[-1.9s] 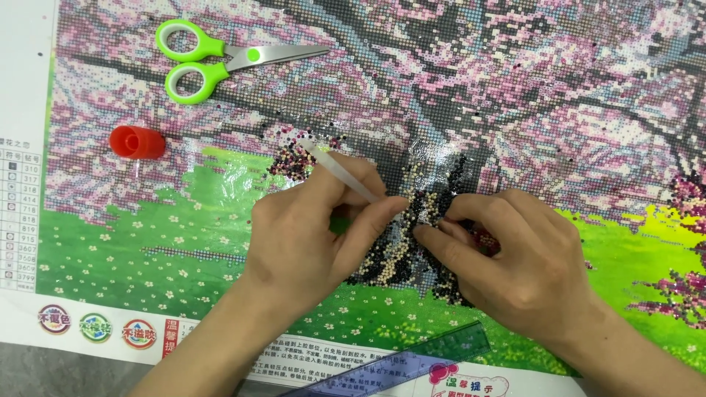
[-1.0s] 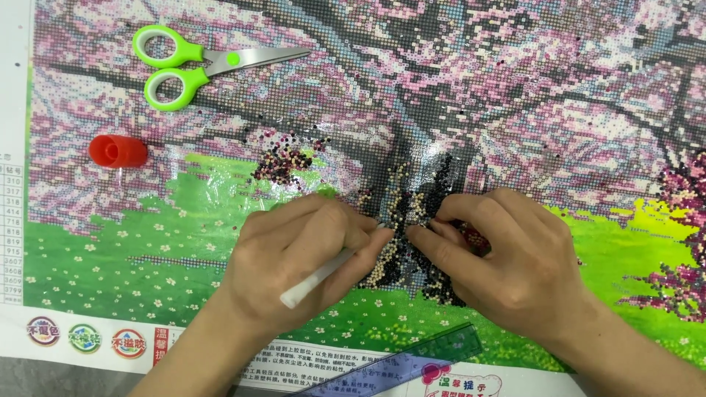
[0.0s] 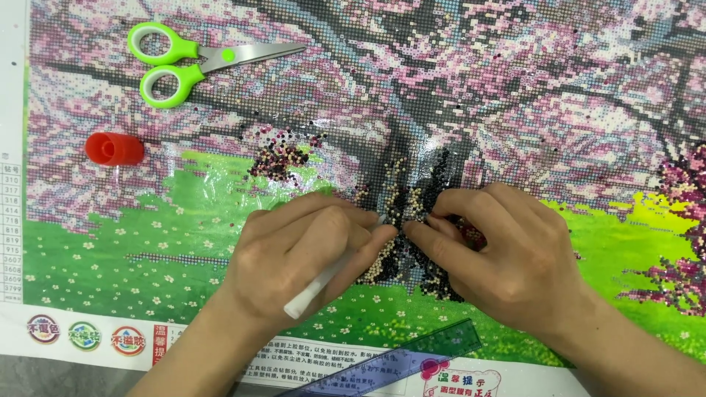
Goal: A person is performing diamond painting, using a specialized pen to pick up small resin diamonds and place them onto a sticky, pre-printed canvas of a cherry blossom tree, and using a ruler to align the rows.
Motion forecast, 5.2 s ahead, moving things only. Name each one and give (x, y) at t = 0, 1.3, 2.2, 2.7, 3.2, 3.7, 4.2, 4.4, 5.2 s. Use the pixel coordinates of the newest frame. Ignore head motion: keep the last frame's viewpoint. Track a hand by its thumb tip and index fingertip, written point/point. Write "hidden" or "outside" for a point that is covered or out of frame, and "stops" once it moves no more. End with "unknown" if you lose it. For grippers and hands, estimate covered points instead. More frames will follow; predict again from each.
translucent white diamond painting pen: (333, 269) (321, 232) (312, 225) (320, 229) (328, 246) (316, 234) (316, 232) (318, 244) (332, 267)
left hand: (395, 228)/(352, 251) (384, 220)/(352, 223) (380, 216)/(353, 217) (383, 216)/(348, 224) (386, 222)/(351, 237) (382, 220)/(346, 229) (383, 220)/(350, 226) (380, 228)/(345, 241) (389, 228)/(346, 253)

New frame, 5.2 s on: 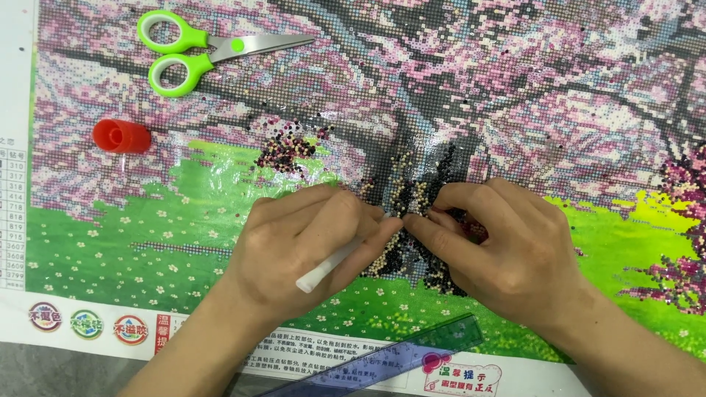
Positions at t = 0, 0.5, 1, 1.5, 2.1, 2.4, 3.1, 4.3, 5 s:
translucent white diamond painting pen: (340, 256) (331, 240) (325, 234) (308, 230) (340, 257) (339, 254) (337, 247) (331, 233) (322, 230)
left hand: (397, 219)/(355, 242) (393, 218)/(356, 231) (388, 213)/(354, 227) (382, 217)/(354, 222) (390, 224)/(347, 248) (393, 225)/(346, 246) (395, 222)/(354, 237) (391, 218)/(358, 225) (390, 216)/(356, 221)
right hand: (430, 205)/(413, 214) (431, 206)/(410, 216) (426, 208)/(410, 214) (446, 203)/(395, 207) (437, 207)/(405, 213) (439, 207)/(406, 209) (450, 206)/(411, 205) stops

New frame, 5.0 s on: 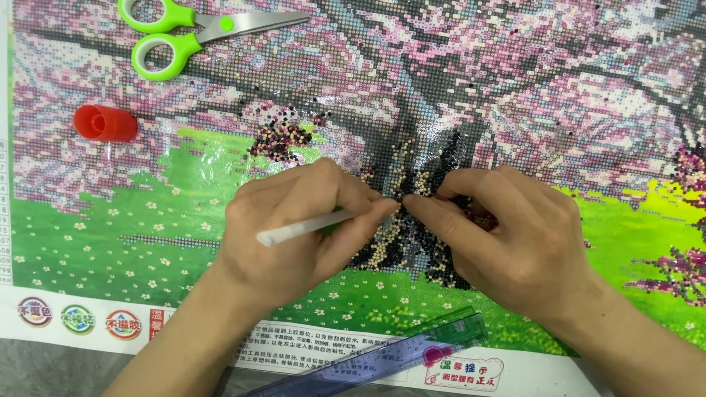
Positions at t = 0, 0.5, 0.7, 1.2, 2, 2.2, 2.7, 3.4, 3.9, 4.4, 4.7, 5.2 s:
translucent white diamond painting pen: (319, 223) (299, 209) (300, 208) (299, 204) (296, 201) (291, 199) (290, 197) (302, 215) (315, 226) (316, 238) stops
small piece of red wax: hidden hidden hidden hidden hidden hidden hidden hidden (440, 246) (448, 252) (446, 255) (455, 242)
left hand: (390, 208)/(354, 214) (379, 197)/(350, 195) (379, 196)/(349, 196) (376, 192)/(349, 194) (372, 188)/(343, 193) (367, 183)/(341, 190) (365, 182)/(337, 188) (386, 225)/(357, 217) (397, 251)/(368, 232) (399, 260)/(369, 242) (400, 268)/(376, 249) (404, 264)/(380, 253)
right hand: (449, 195)/(411, 196) (444, 193)/(396, 193) (450, 189)/(394, 195) (450, 192)/(401, 200) (447, 196)/(395, 198) (452, 196)/(397, 201) (449, 194)/(395, 200) (438, 241)/(452, 191) (443, 260)/(464, 195) (452, 268)/(468, 206) (451, 270)/(465, 211) (458, 258)/(475, 202)

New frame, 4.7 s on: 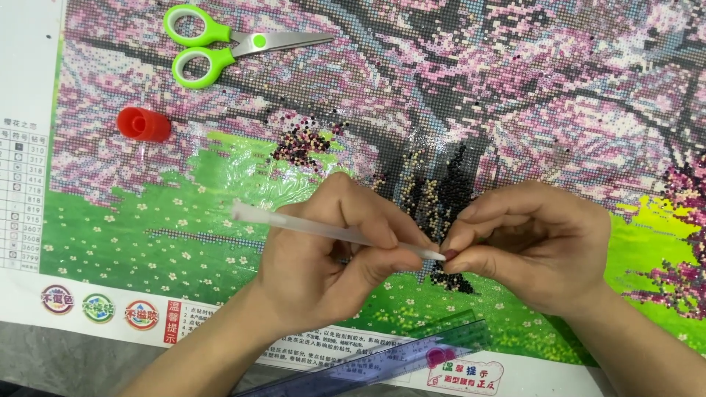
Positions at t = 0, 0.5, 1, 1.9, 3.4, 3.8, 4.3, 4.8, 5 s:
translucent white diamond painting pen: (339, 234) (335, 233) (349, 208) (342, 203) (332, 195) (331, 194) (320, 179) (318, 172) (319, 172)
small piece of red wax: (450, 255) (458, 243) (449, 210) (449, 201) (446, 202) stops
left hand: (412, 257)/(389, 241) (415, 255)/(393, 245) (393, 210)/(376, 199) (391, 200)/(369, 193) (385, 193)/(363, 189) (385, 192)/(362, 191) (380, 184)/(356, 179) (384, 179)/(354, 176) (386, 180)/(356, 178)
right hand: (454, 269)/(468, 214) (461, 258)/(478, 206) (461, 216)/(427, 216) (453, 202)/(424, 203) stops

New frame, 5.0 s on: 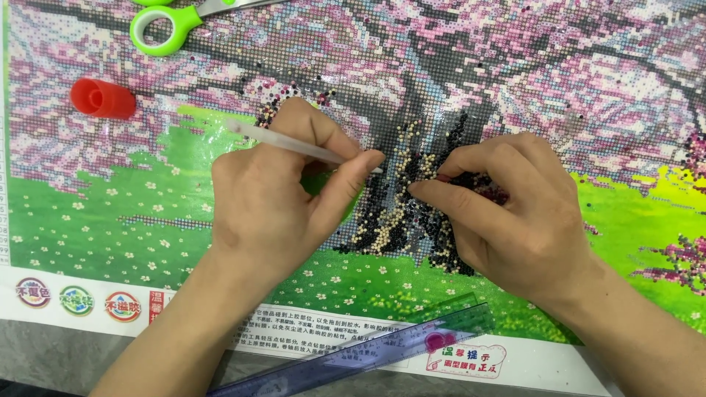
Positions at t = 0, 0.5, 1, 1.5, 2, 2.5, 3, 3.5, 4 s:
translucent white diamond painting pen: (302, 148) (304, 154) (306, 156) (312, 158) (307, 158) (310, 161) (303, 159) (316, 156) (306, 153)
right hand: (450, 176)/(418, 184) (449, 176)/(418, 186) (452, 172)/(418, 183) (448, 174)/(417, 182) (451, 174)/(418, 181) (449, 171)/(416, 182) (455, 174)/(411, 177) (450, 164)/(398, 173) (450, 168)/(392, 173)

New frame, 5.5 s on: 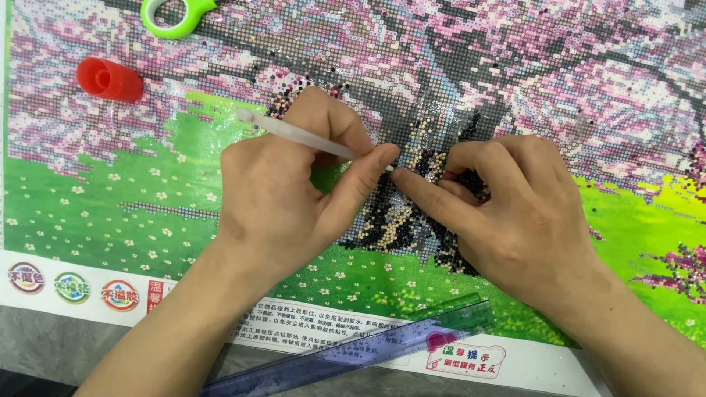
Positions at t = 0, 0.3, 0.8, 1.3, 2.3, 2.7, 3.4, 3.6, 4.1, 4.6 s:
translucent white diamond painting pen: (314, 141) (317, 142) (332, 157) (331, 157) (327, 157) (312, 156) (334, 169) (337, 166) (338, 167) (331, 164)
left hand: (391, 152)/(354, 151) (391, 150)/(354, 149) (392, 158)/(362, 160) (395, 161)/(366, 161) (396, 159)/(366, 159) (392, 155)/(362, 162) (411, 173)/(381, 168) (412, 172)/(381, 166) stops
right hand: (459, 167)/(399, 168) (458, 169)/(398, 167) (459, 168)/(396, 165) (456, 172)/(404, 175) (471, 170)/(424, 170) (498, 185)/(497, 164) (491, 210)/(507, 193) (488, 187)/(512, 181) (471, 179)/(438, 178) (459, 172)/(405, 177)

